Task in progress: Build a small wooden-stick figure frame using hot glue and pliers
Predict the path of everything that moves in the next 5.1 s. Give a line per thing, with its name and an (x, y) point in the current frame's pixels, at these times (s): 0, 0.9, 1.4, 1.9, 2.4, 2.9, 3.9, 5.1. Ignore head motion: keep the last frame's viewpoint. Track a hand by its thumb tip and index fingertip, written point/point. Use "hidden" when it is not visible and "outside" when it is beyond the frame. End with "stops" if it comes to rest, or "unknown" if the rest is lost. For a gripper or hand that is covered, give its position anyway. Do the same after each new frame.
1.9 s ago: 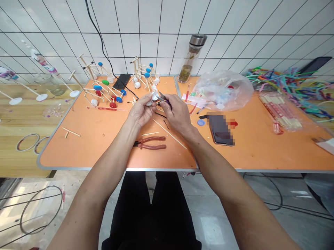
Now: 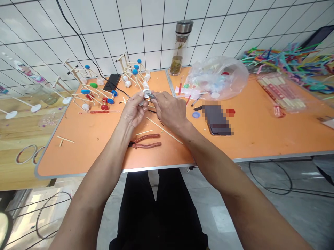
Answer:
right hand: (154, 100)/(155, 97) (153, 100)/(155, 98) (154, 100)/(154, 98) (153, 101)/(155, 100) (154, 101)/(155, 99) (154, 100)/(154, 98) (154, 101)/(155, 99) (150, 99)/(154, 110)

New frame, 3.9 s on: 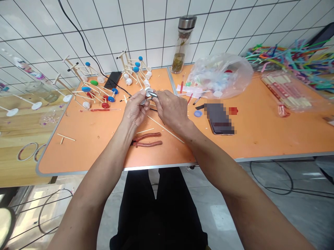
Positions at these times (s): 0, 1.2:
right hand: (156, 99)/(156, 97) (151, 97)/(155, 109)

